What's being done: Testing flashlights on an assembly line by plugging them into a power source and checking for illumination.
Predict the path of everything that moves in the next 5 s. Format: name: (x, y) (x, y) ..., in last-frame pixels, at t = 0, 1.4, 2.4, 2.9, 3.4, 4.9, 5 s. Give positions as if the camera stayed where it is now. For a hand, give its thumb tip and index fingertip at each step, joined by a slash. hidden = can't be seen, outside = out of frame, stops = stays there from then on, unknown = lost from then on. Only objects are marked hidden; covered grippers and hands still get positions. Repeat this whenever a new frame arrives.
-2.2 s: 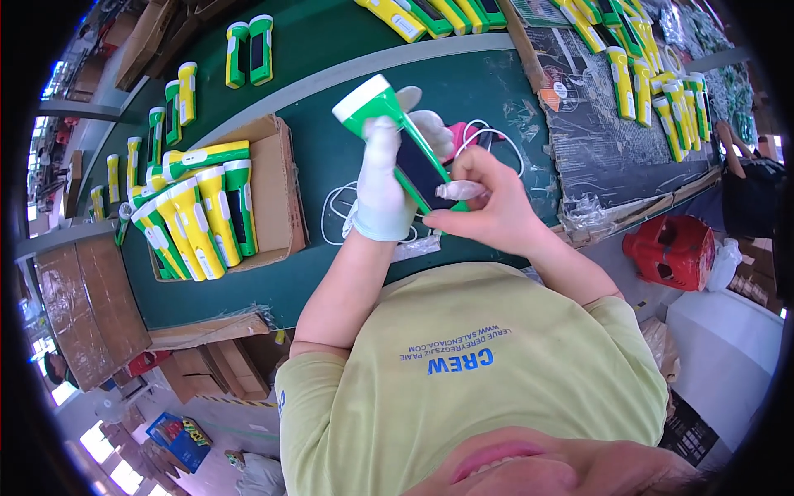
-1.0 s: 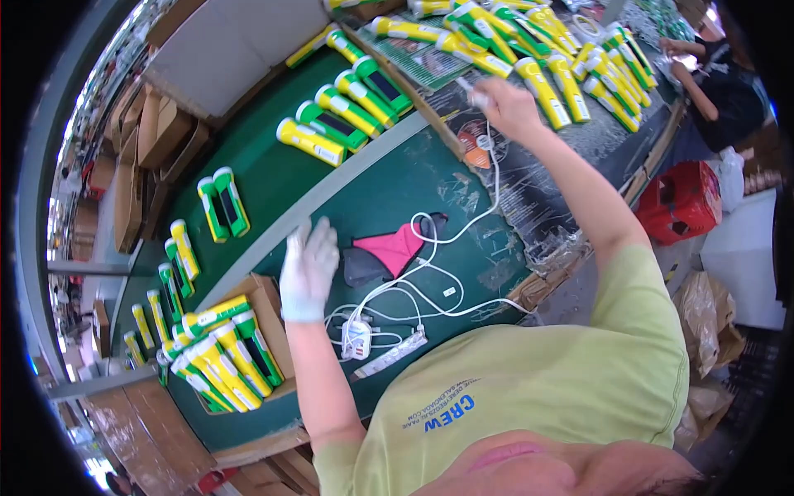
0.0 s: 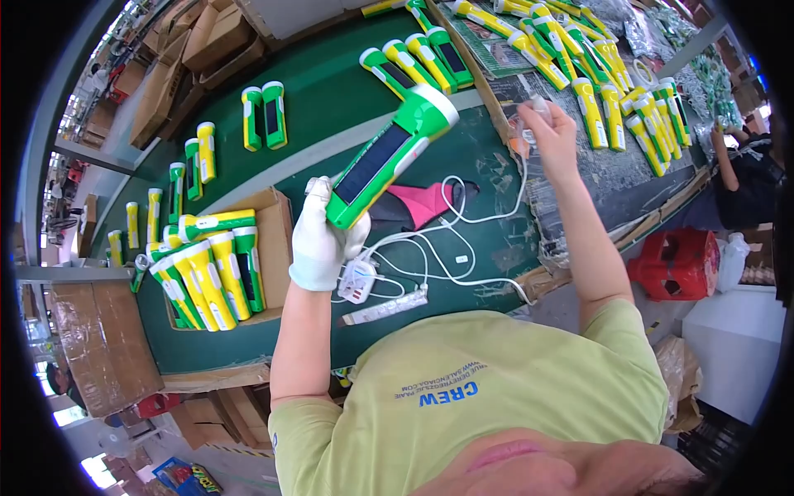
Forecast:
green and yellow flashlight: (388, 157) (387, 202) (392, 216) (391, 218) (354, 211) (551, 44) (551, 44)
white charging cable: (514, 208) (470, 185) (452, 235) (435, 261) (463, 235) (524, 189) (517, 196)
left hand: (323, 176)/(354, 178) (375, 181)/(389, 181) (340, 181)/(408, 174) (368, 203)/(384, 186) (314, 185)/(367, 176) (227, 275)/(194, 271) (223, 276)/(187, 277)
right hand: (522, 111)/(517, 112) (422, 230)/(404, 223) (435, 197)/(427, 194) (417, 206)/(414, 203) (478, 188)/(477, 178) (578, 66)/(585, 68) (563, 82)/(570, 88)

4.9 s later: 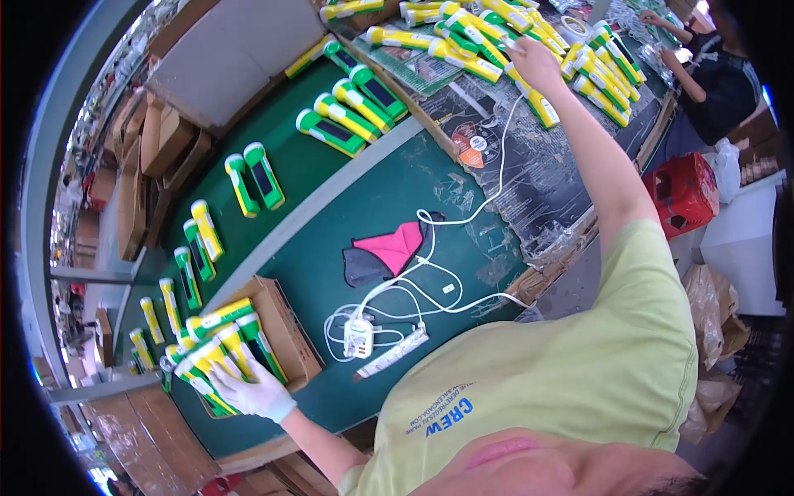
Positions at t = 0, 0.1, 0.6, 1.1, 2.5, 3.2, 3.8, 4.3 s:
green and yellow flashlight: (227, 371) (225, 382) (350, 288) (388, 263) (345, 248) (380, 274) stops
white charging cable: (496, 192) (491, 203) (421, 275) (436, 289) (439, 243) (435, 296) (418, 315) (434, 244)
left hand: (244, 361)/(214, 366) (242, 362)/(210, 371) (367, 307)/(327, 270) (396, 287)/(368, 252) (312, 242)/(330, 230) (327, 268)/(367, 241) (365, 292)/(354, 262) (303, 286)/(355, 263)
right hand: (507, 50)/(516, 48) (497, 74)/(507, 76) (415, 247)/(406, 213) (398, 271)/(389, 241) (415, 344)/(401, 346) (393, 265)/(384, 264) (396, 272)/(391, 272) (434, 201)/(426, 197)

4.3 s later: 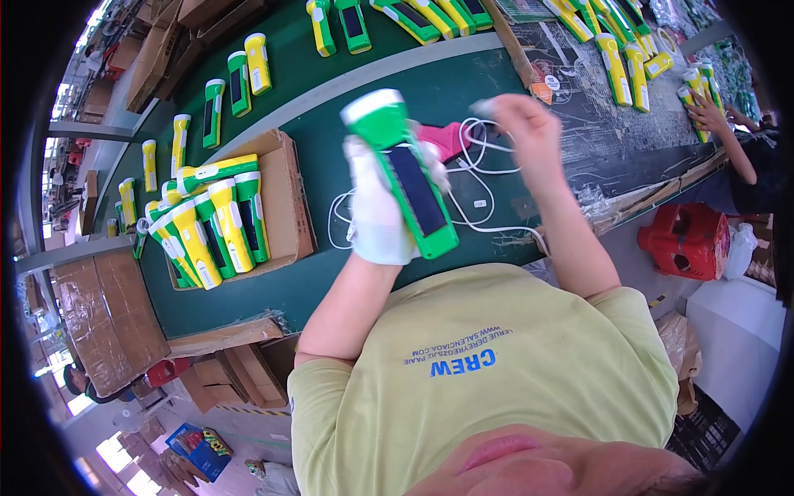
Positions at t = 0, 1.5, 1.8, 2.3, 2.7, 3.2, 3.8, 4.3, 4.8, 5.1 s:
green and yellow flashlight: (404, 174) (573, 2) (573, 2) (573, 2) hidden hidden hidden hidden hidden hidden
green and yellow flashlight: (320, 26) (320, 26) (317, 18) outside (493, 183) (471, 202) (392, 205) (405, 176) (420, 191) (401, 228)
white charging cable: (486, 151) (532, 156) (534, 155) (510, 147) (524, 194) (481, 158) (478, 152) (481, 164) (482, 189) (484, 155)
left hand: (340, 136)/(408, 131) (351, 36)/(330, 31) (328, 26)/(308, 19) (403, 51)/(381, 21) (445, 214)/(454, 177) (431, 208)/(434, 184) (371, 180)/(401, 175) (406, 169)/(407, 151) (388, 178)/(422, 166) (363, 205)/(416, 180)
right hand: (502, 109)/(495, 104) (541, 88)/(545, 82) (543, 85)/(547, 82) (539, 85)/(543, 76) (546, 97)/(542, 107) (526, 208)/(514, 155) (489, 186)/(472, 177) (441, 225)/(433, 224) (439, 253)/(425, 247) (444, 203)/(434, 198)

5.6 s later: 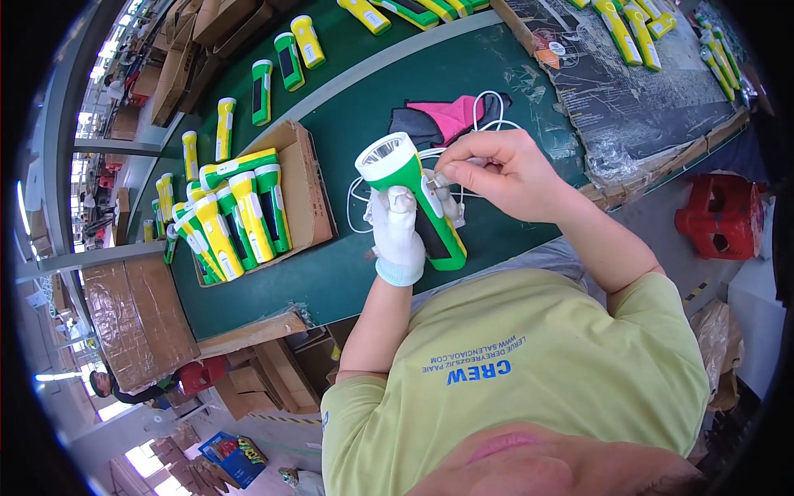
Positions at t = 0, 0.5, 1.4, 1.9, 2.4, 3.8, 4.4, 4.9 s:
green and yellow flashlight: (416, 202) (418, 198) (579, 1) (618, 17) hidden hidden hidden hidden
green and yellow flashlight: (252, 217) (252, 217) (249, 207) (246, 213) (467, 167) (392, 142) (422, 145) (440, 166)
white charging cable: (493, 109) (509, 117) (547, 126) (569, 117) (483, 102) (503, 130) (502, 137) (477, 112)
left hand: (401, 188)/(420, 164) (394, 186)/(416, 153) (274, 191)/(252, 183) (264, 214)/(238, 210) (452, 195)/(448, 143) (375, 116)/(400, 113) (408, 113)/(422, 109) (403, 137)/(455, 135)
right hand: (451, 174)/(444, 172) (450, 174)/(446, 172) (585, 44)/(596, 43) (600, 24)/(614, 23) (497, 155)/(480, 115) (469, 245)/(468, 244) (475, 230)/(467, 229) (482, 159)/(469, 162)

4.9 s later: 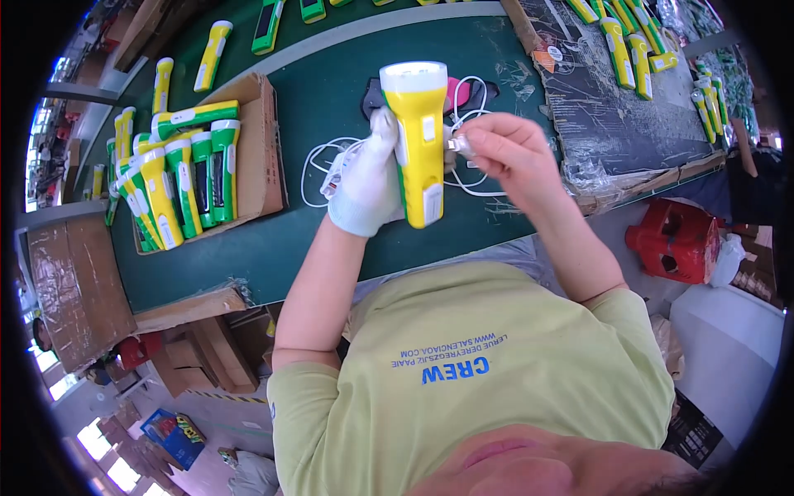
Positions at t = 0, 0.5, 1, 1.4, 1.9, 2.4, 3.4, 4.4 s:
green and yellow flashlight: (418, 144) (414, 179) (410, 166) (427, 190) (477, 266) (447, 31) (442, 149) (633, 75)
white charging cable: (471, 94) (477, 94) (486, 99) (503, 110) (523, 127) (513, 126) (487, 84) (547, 141)
left hand: (386, 105)/(440, 114) (370, 124)/(436, 148) (402, 151)/(418, 136) (414, 150)/(431, 141) (499, 303)/(514, 252) (129, 70)/(170, 38) (473, 169)/(465, 104) (196, 185)/(166, 180)
right hand: (466, 145)/(451, 145) (459, 144)/(452, 138) (465, 153)/(462, 145) (465, 170)/(462, 162) (498, 280)/(502, 222) (541, 4)/(514, 30) (479, 128)/(476, 93) (639, 93)/(651, 101)

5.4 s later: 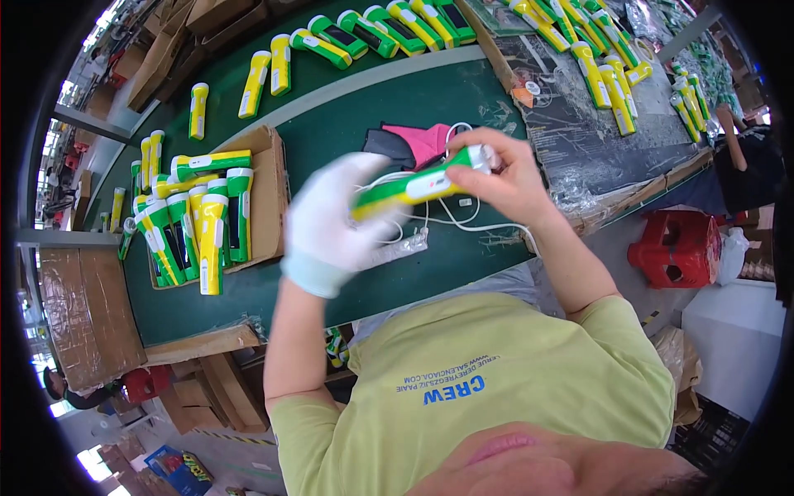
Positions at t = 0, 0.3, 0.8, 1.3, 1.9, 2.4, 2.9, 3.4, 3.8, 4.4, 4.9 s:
green and yellow flashlight: (416, 186) (376, 180) (395, 181) (392, 174) (381, 169) (404, 196) (404, 211) (400, 228) (413, 186) (609, 72) (620, 82)
white charging cable: (457, 136) (461, 163) (470, 142) (457, 152) (474, 173) (457, 143) (459, 142) (453, 145) (474, 160) (529, 176) (558, 191)
left hand: (398, 206)/(384, 163) (365, 150)/(393, 161) (385, 154)/(401, 155) (391, 136)/(402, 141) (382, 133)/(402, 123) (370, 165)/(419, 164) (373, 173)/(409, 172) (354, 176)/(427, 177) (429, 203)/(403, 157) (288, 92)/(293, 91) (272, 86)/(248, 89)
right hand: (454, 176)/(451, 151) (479, 166)/(469, 146) (428, 199)/(420, 191) (429, 212)/(427, 208) (435, 271)/(428, 268) (453, 183)/(442, 179) (435, 185)/(429, 181) (436, 188)/(428, 188) (447, 244)/(448, 188) (596, 95)/(624, 95) (621, 109)/(642, 105)

